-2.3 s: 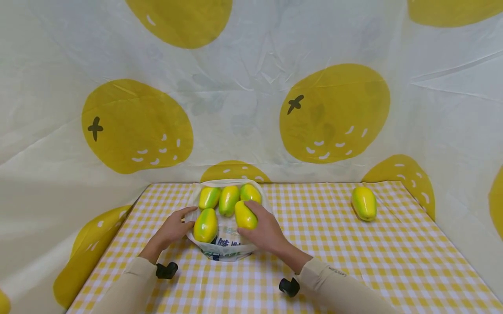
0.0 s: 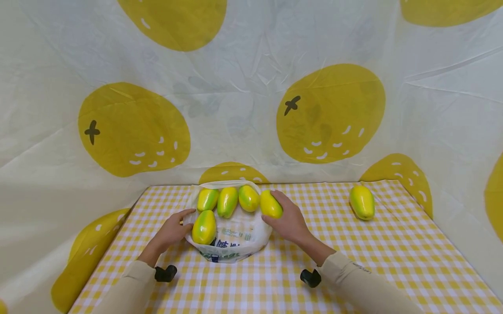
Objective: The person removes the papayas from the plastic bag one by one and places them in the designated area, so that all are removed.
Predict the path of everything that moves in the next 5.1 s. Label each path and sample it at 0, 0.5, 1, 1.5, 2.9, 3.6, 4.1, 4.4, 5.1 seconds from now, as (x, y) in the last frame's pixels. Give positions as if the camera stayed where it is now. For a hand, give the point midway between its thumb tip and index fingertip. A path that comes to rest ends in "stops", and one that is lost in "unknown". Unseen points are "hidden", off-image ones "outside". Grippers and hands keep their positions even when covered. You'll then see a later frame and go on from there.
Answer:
yellow-green papaya: (270, 205) (278, 202) (287, 200) (294, 199) (314, 198) (322, 198) (327, 197) (329, 198) (329, 200)
right hand: (272, 204) (282, 201) (290, 199) (297, 198) (318, 197) (327, 196) (331, 195) stops

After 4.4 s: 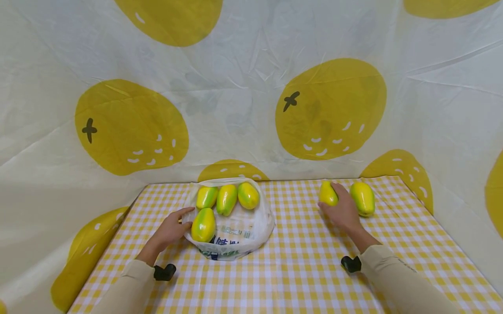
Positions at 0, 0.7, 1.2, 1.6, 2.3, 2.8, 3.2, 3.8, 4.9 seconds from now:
right hand: (332, 193) (333, 195) (332, 195) (325, 191) (296, 195) (279, 201) (263, 207) (246, 212) (219, 218)

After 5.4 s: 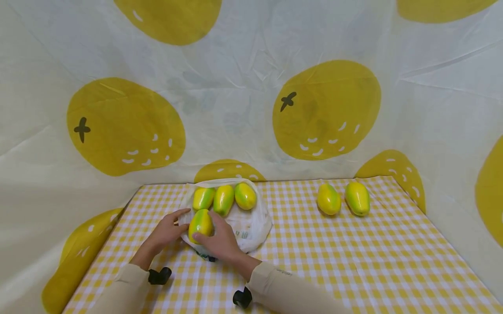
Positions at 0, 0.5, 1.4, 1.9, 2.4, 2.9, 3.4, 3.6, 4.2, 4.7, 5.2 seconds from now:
yellow-green papaya: (200, 226) (200, 225) (202, 225) (207, 221) (213, 217) (220, 213) (227, 210) (231, 208) (238, 207) (244, 203) (253, 199)
right hand: (206, 223) (202, 225) (204, 226) (208, 222) (214, 217) (223, 213) (230, 209) (233, 208) (241, 206) (247, 202) (255, 198)

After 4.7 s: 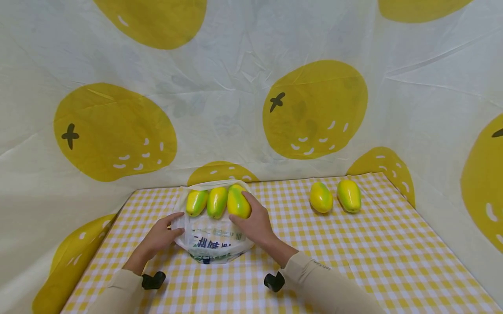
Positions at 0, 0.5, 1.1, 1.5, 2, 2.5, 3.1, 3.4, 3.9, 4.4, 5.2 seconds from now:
yellow-green papaya: (238, 204) (247, 200) (254, 198) (260, 197) (265, 196) (269, 196) (275, 196) (280, 196) (286, 196) (290, 195) (292, 195)
right hand: (240, 203) (248, 199) (257, 197) (263, 196) (268, 195) (273, 195) (280, 196) (283, 196) (290, 195) (294, 195) (297, 195)

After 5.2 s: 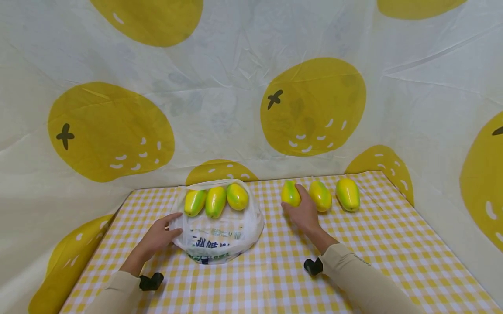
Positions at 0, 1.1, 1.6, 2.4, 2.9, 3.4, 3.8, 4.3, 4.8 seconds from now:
right hand: (295, 194) (295, 195) (294, 193) (290, 188) (274, 187) (260, 187) (253, 188) (244, 190) (238, 193)

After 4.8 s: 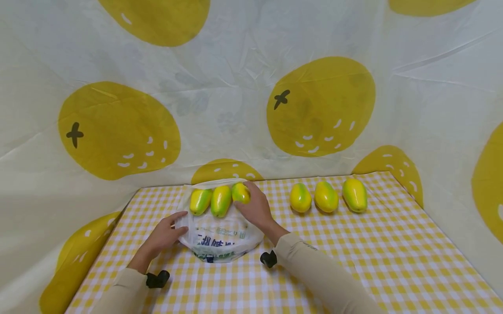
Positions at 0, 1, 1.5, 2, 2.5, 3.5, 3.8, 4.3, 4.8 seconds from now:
yellow-green papaya: (241, 194) (241, 195) (242, 193) (248, 191) (257, 191) (273, 194) (280, 193) (292, 194) (300, 194)
right hand: (243, 192) (244, 196) (247, 194) (252, 192) (261, 191) (279, 195) (287, 194) (298, 195) (306, 197)

